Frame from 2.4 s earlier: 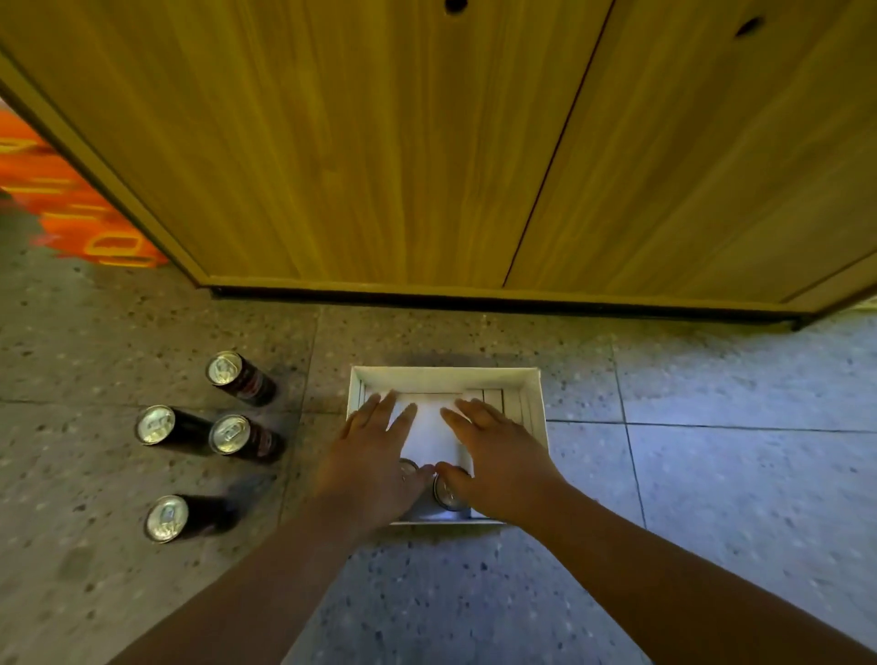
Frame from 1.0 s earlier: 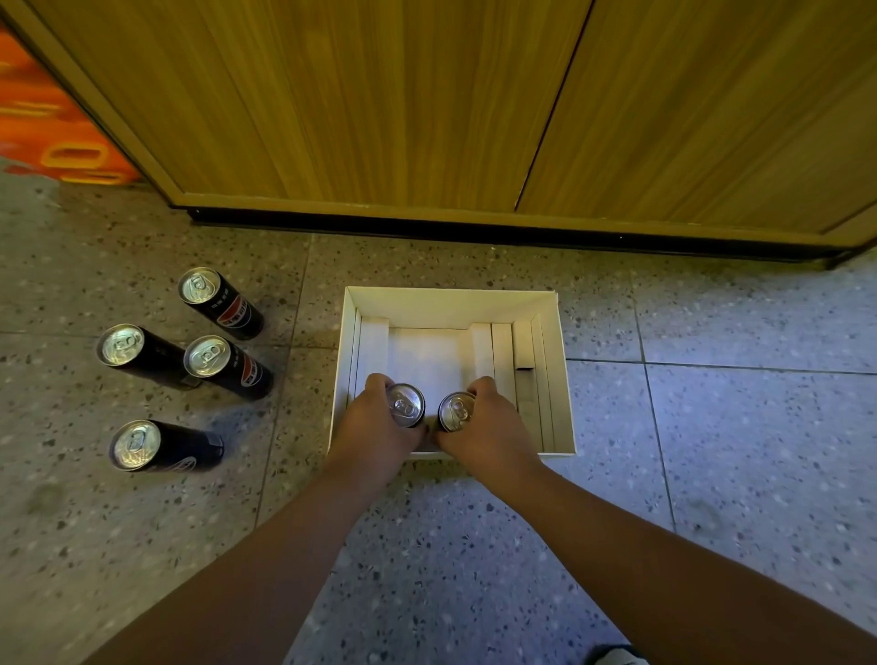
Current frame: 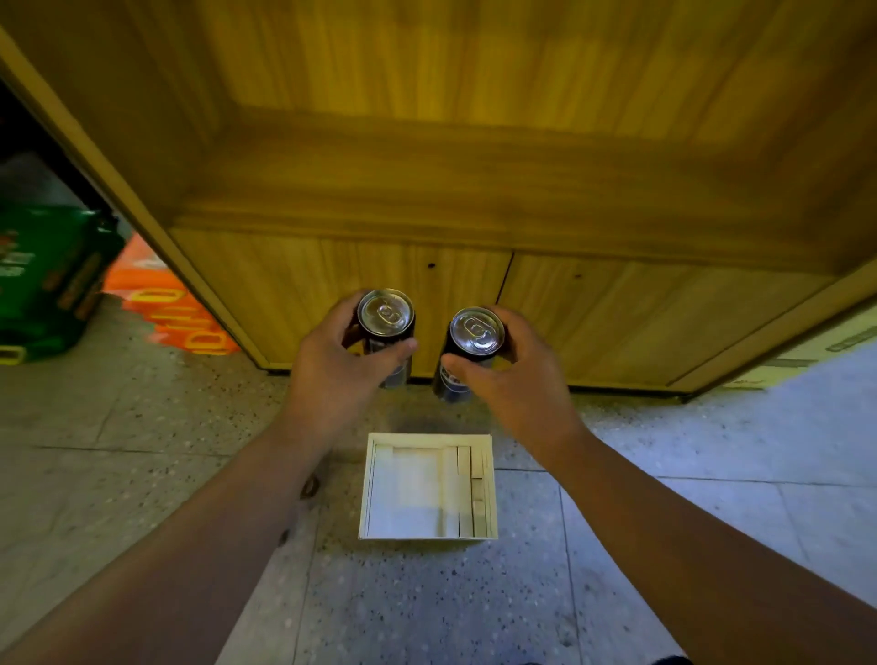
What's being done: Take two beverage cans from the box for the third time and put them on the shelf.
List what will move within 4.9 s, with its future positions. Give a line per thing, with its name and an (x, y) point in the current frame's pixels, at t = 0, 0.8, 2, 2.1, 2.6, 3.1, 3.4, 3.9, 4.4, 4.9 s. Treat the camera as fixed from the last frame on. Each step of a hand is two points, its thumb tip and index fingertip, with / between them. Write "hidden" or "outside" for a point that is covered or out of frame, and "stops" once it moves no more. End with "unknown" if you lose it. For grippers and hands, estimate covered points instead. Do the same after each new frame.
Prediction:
black Pepsi can: (388, 336) hidden outside outside outside outside outside outside outside outside
black Pepsi can: (467, 352) hidden outside outside outside outside outside outside outside outside

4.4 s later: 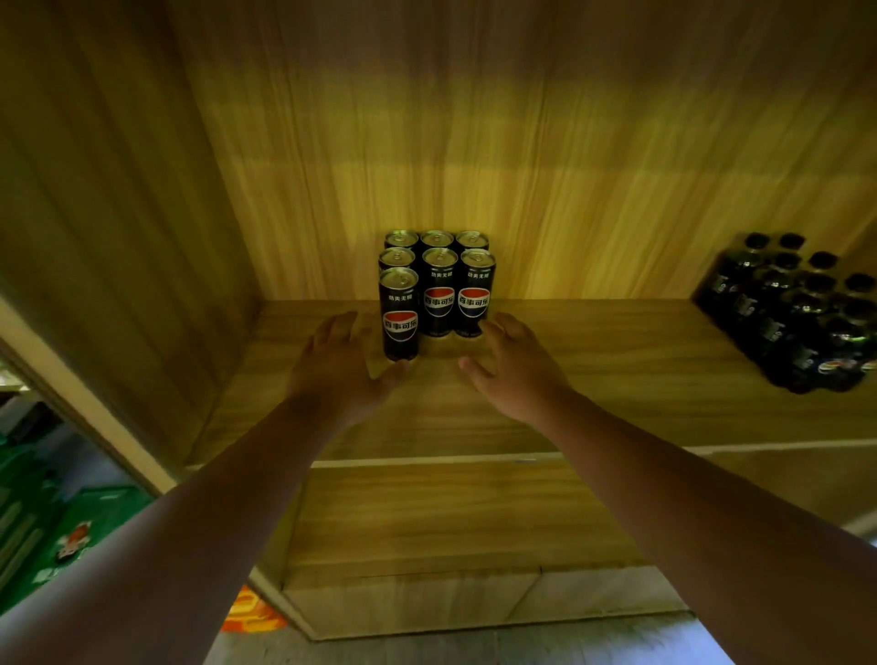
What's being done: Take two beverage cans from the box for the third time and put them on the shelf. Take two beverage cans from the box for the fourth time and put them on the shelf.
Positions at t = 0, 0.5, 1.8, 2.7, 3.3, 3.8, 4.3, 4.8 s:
left hand: (407, 359)/(370, 310) (421, 418)/(387, 356) outside outside outside outside outside outside
right hand: (461, 356)/(482, 313) (477, 424)/(491, 355) outside outside outside outside outside outside

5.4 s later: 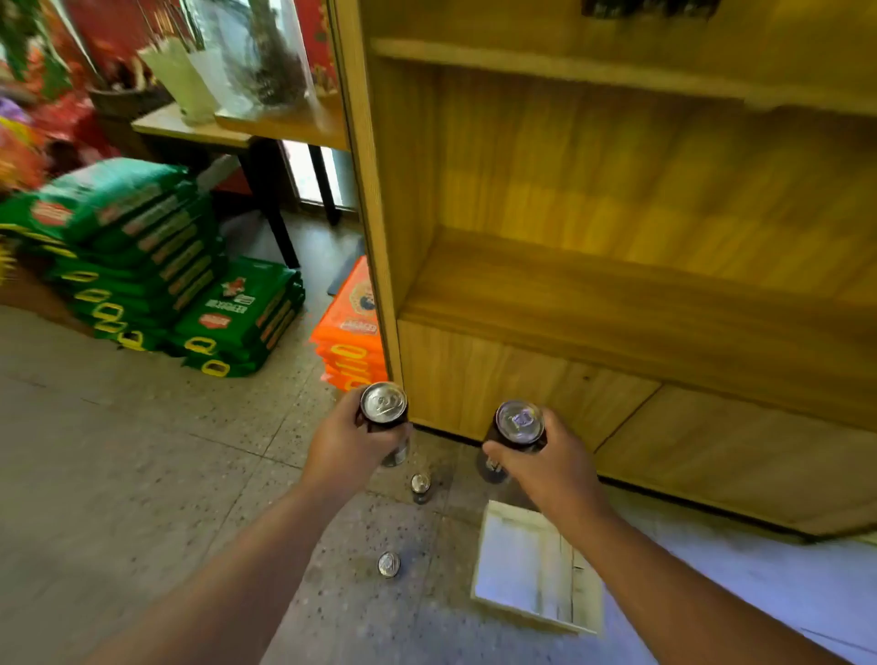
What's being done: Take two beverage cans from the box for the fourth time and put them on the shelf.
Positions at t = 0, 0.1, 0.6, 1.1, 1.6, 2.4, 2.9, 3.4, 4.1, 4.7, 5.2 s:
black Pepsi can: (388, 421) (410, 388) (643, 99) outside outside outside outside outside outside outside outside
black Pepsi can: (510, 439) (546, 404) outside outside outside outside outside outside outside outside outside
left hand: (411, 432)/(392, 395) (442, 398)/(414, 354) (731, 54)/(636, 16) outside outside outside outside outside outside outside outside
right hand: (482, 445)/(511, 416) (521, 406)/(550, 376) outside outside outside outside outside outside outside outside outside

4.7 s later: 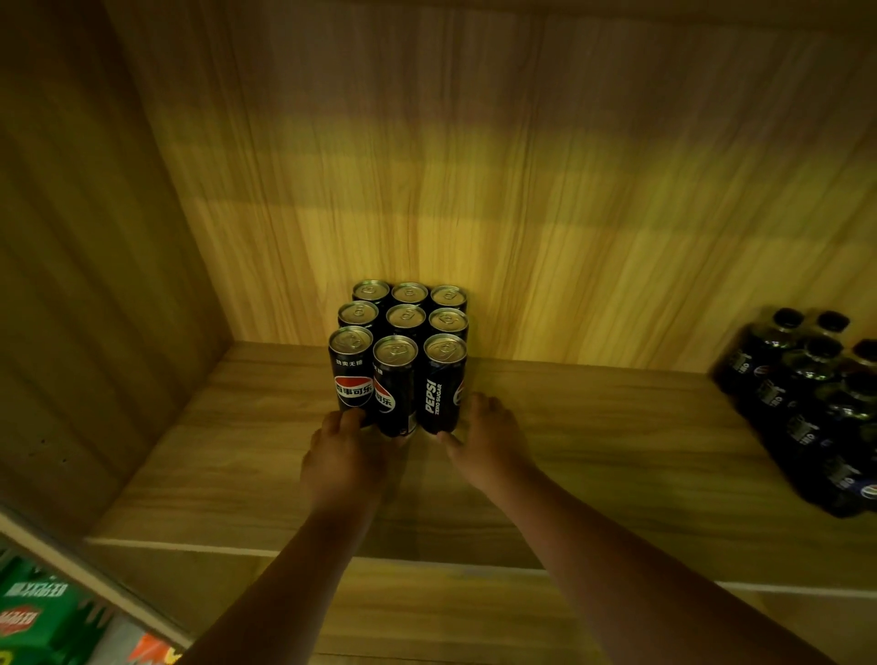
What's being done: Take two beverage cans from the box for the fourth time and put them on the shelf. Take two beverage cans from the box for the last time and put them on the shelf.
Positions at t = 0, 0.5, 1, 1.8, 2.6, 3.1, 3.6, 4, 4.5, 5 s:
left hand: (400, 438)/(365, 417) (365, 467)/(352, 404) (319, 540)/(317, 450) outside outside outside outside outside outside outside
right hand: (438, 429)/(470, 395) (437, 466)/(461, 398) (411, 544)/(447, 459) outside outside outside outside outside outside outside

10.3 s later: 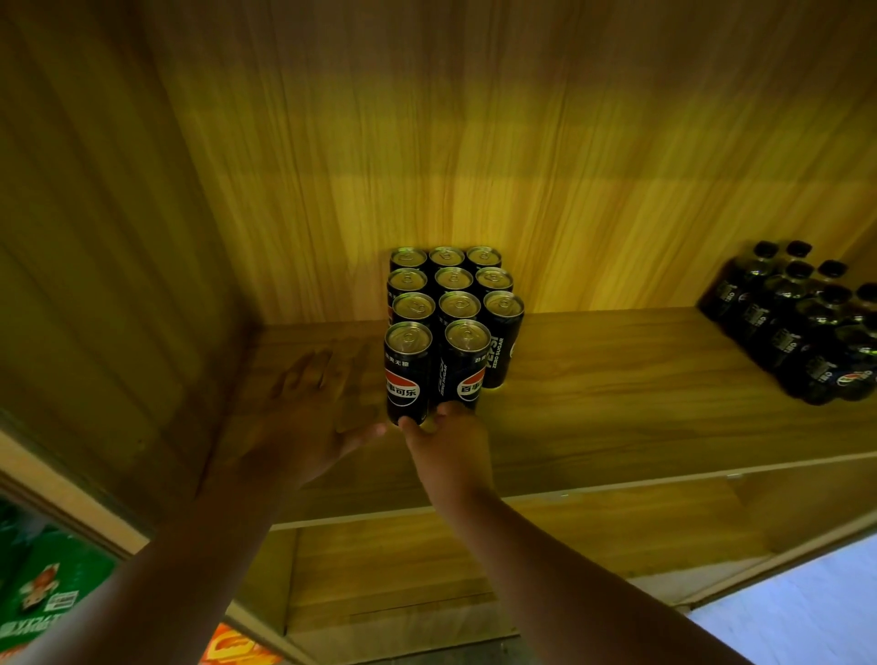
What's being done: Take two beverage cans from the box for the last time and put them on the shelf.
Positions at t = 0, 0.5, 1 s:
right hand: (403, 420)/(426, 409) (394, 400)/(418, 394) (403, 398)/(426, 394)

